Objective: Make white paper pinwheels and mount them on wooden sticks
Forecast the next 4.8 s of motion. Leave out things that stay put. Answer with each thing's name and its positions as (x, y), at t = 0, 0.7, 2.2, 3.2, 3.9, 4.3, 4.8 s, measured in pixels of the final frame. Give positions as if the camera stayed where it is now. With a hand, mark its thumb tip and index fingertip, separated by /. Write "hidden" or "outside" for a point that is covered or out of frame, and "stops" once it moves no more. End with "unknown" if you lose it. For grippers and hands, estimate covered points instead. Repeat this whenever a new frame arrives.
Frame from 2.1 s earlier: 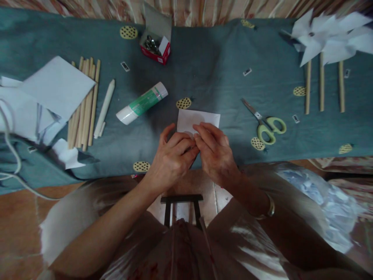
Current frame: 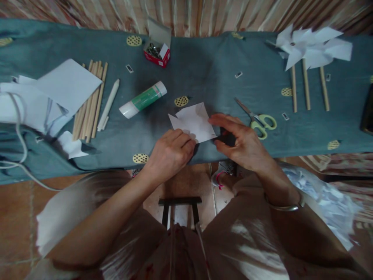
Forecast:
left hand: (195, 145)/(192, 147) (193, 153)/(193, 151) (195, 156)/(199, 152) (195, 157)/(198, 154) (195, 156)/(198, 152) (195, 158)/(199, 153) (197, 152)/(201, 147)
right hand: (217, 142)/(206, 125) (207, 139)/(203, 140) (199, 135)/(198, 134) (199, 136)/(196, 135) (202, 142)/(190, 138) (199, 142)/(188, 139) (210, 135)/(197, 131)

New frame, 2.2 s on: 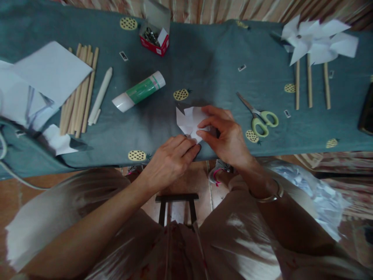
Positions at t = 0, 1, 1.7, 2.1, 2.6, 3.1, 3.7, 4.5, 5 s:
left hand: (195, 153)/(198, 149) (195, 154)/(197, 151) (195, 154)/(197, 150) (194, 156)/(199, 151) (197, 149)/(201, 144) (193, 147)/(199, 142) (196, 149)/(196, 140) (191, 147)/(194, 144) (187, 146)/(192, 143)
right hand: (198, 131)/(198, 130) (199, 132)/(196, 131) (202, 139)/(190, 134) (199, 138)/(187, 135) (210, 132)/(197, 127) (212, 117)/(206, 104) (211, 119)/(207, 114) (217, 134)/(207, 130) (213, 142)/(206, 139)

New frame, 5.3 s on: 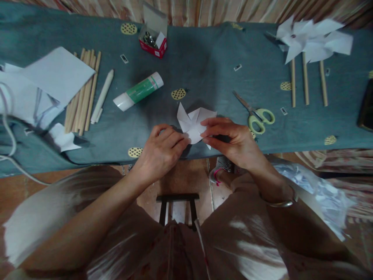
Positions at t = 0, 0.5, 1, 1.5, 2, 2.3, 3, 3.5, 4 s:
left hand: (186, 144)/(188, 142) (189, 147)/(194, 140) stops
right hand: (204, 139)/(201, 139) (202, 132)/(200, 136) (200, 131)/(200, 135) (200, 132)/(201, 133) (200, 132)/(197, 131) (199, 133)/(194, 131) (199, 137)/(189, 134) (201, 135)/(190, 133) (210, 135)/(196, 126)

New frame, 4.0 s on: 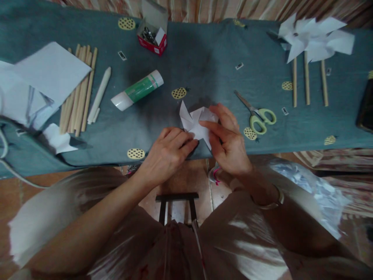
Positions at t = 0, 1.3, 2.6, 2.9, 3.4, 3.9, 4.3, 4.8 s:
left hand: (193, 147)/(197, 143) (183, 135)/(190, 132) (186, 136)/(189, 132) (186, 136)/(189, 132) (186, 136)/(189, 133) (187, 135)/(189, 132) (187, 132)/(189, 131) (189, 125)/(192, 127)
right hand: (211, 136)/(197, 127) (225, 127)/(213, 114) (204, 130)/(198, 120) (200, 129)/(195, 122) stops

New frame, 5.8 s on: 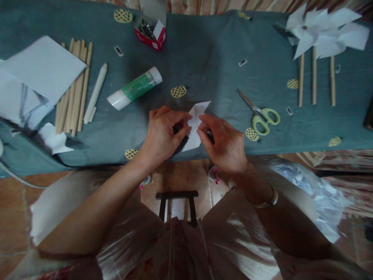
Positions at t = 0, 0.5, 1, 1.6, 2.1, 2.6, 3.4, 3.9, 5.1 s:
white paper pinwheel: (194, 125) (193, 126) (193, 126) (193, 125) (191, 123) (193, 121) (190, 117) (185, 119) (193, 122)
left hand: (188, 124)/(192, 120) (189, 125)/(192, 121) (189, 124)/(192, 120) (184, 120)/(184, 107) (168, 127)/(163, 114) (185, 126)/(183, 118) (197, 128)/(185, 108) (191, 124)/(177, 104) (198, 126)/(184, 101)
right hand: (200, 129)/(193, 122) (200, 130)/(194, 121) (199, 131)/(190, 117) (207, 137)/(189, 121) (203, 130)/(186, 119) (203, 127)/(191, 114) (196, 141)/(201, 97) (193, 147)/(205, 98) (195, 128)/(201, 110)

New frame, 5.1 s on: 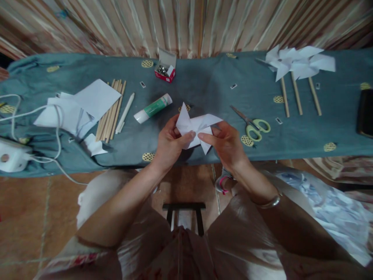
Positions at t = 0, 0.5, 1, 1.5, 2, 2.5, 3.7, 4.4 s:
left hand: (199, 132)/(188, 115) (199, 134)/(191, 117) (199, 139)/(185, 103) (191, 137)/(192, 137) (193, 137)/(193, 139) (194, 137)/(193, 139) (196, 136)/(194, 139) (198, 138)/(196, 140)
right hand: (196, 133)/(201, 121) (196, 132)/(206, 117) (197, 131)/(203, 129) (195, 134)/(200, 132) (195, 137)/(198, 133) (194, 136)/(197, 131) (195, 138)/(199, 137) (196, 140)/(204, 139)

